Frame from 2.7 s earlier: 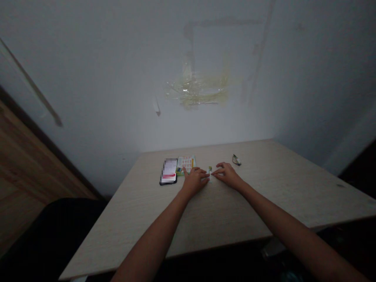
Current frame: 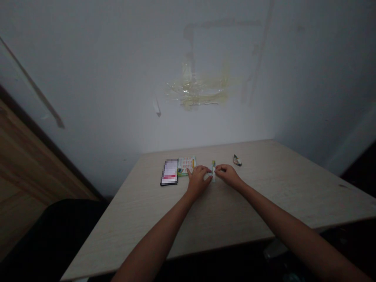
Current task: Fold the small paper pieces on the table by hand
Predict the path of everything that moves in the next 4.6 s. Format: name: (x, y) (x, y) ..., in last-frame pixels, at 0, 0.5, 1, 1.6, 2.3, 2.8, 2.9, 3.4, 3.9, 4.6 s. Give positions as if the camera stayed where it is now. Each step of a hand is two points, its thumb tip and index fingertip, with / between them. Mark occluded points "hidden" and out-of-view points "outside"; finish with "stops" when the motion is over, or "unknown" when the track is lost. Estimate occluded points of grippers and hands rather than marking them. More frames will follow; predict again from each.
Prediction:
left hand: (211, 177)/(212, 173) (211, 176)/(211, 172) (211, 176)/(211, 174) (210, 175)/(209, 172) (207, 174)/(208, 170) (206, 178)/(208, 173) (205, 179)/(208, 173) (204, 180)/(208, 176) (207, 178)/(208, 178) (206, 177)/(206, 173)

